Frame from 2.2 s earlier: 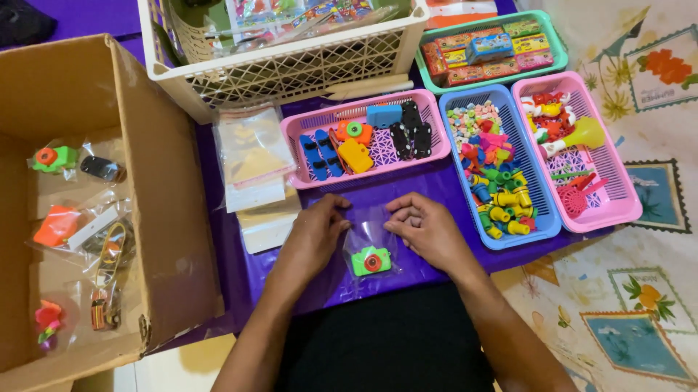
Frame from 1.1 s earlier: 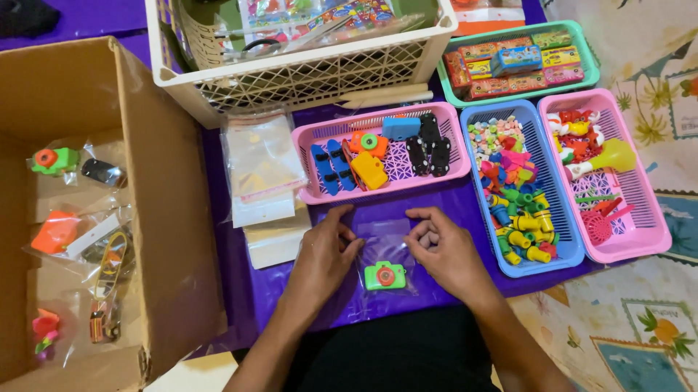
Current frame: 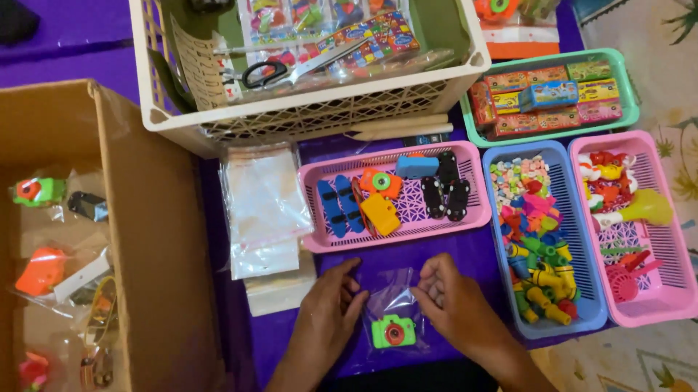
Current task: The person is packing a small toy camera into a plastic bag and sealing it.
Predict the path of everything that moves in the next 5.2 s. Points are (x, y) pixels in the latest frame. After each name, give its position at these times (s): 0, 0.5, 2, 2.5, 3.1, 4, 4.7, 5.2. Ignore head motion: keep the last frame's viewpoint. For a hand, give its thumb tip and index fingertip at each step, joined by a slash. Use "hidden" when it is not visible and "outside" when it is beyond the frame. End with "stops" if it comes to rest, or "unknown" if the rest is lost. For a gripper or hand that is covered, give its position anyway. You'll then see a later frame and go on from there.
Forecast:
green toy camera in clear plastic bag: (393, 329) (396, 329) (403, 325) (412, 327) (412, 320) (409, 322) (415, 321) (414, 331)
left hand: (365, 297)/(358, 260) (369, 299)/(358, 262) (376, 299)/(354, 258) (396, 302)/(366, 257) (385, 294)/(368, 259) (383, 304)/(376, 302) (386, 300)/(385, 293) (401, 316)/(385, 277)
right hand: (412, 294)/(424, 283) (420, 297)/(428, 288) (421, 289)/(425, 269) (435, 291)/(435, 258) (423, 286)/(428, 261) (434, 294)/(440, 264) (443, 293)/(440, 286) (433, 300)/(430, 295)

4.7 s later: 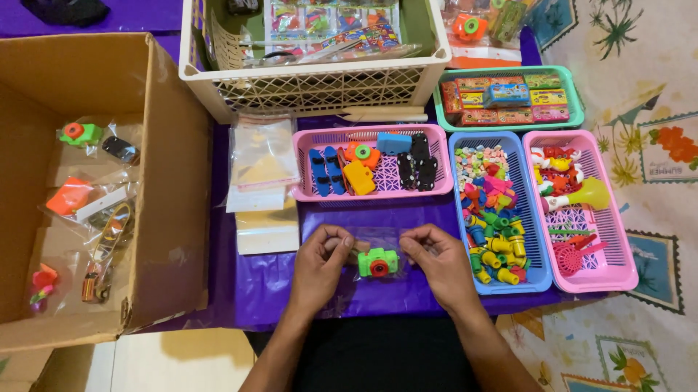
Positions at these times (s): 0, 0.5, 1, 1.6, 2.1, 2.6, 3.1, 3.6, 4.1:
green toy camera in clear plastic bag: (377, 261) (375, 270) (376, 266) (374, 280) (376, 277) stops
left hand: (353, 237)/(353, 234) (364, 252)/(355, 222) (357, 251)/(347, 219) (357, 262)/(342, 228) (356, 257)/(347, 221) (359, 249)/(355, 234) (357, 249)/(362, 219) (356, 245)/(360, 238) (354, 244)/(356, 248)
right hand: (403, 240)/(402, 236) (394, 245)/(394, 243) (399, 242)/(397, 240) (398, 258)/(405, 238) (399, 256)/(402, 225) (392, 252)/(392, 232) (391, 248)/(394, 234) (397, 237)/(395, 232) (400, 243)/(393, 242)

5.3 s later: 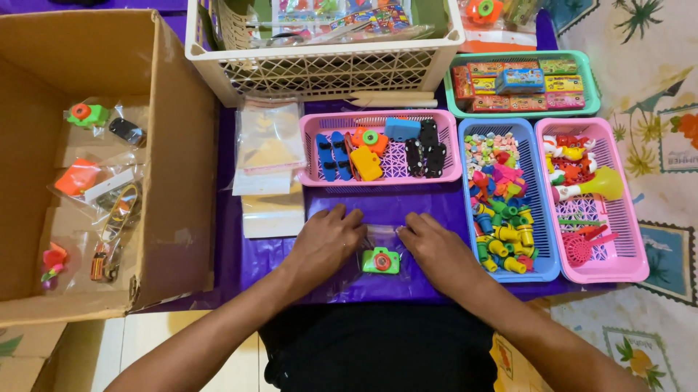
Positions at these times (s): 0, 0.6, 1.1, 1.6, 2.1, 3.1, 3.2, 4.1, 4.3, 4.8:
green toy camera in clear plastic bag: (381, 258) (381, 257) (382, 258) (386, 263) (385, 263) (388, 256) (388, 256) (388, 258) (388, 256) (354, 242)
left hand: (359, 233)/(360, 234) (358, 234)/(359, 232) (347, 234)/(353, 222) (369, 254)/(380, 247) (366, 252)/(370, 248) (381, 241)/(379, 225) (382, 239)/(376, 202) (368, 225)/(372, 193) (363, 222)/(366, 193) (346, 270)/(342, 229)
right hand: (405, 240)/(401, 242) (406, 241)/(401, 237) (410, 249)/(401, 240) (413, 247)/(392, 238) (422, 248)/(407, 249) (391, 245)/(394, 219) (395, 235)/(394, 229) (410, 229)/(393, 235) (408, 225)/(391, 229) (357, 252)/(360, 238)

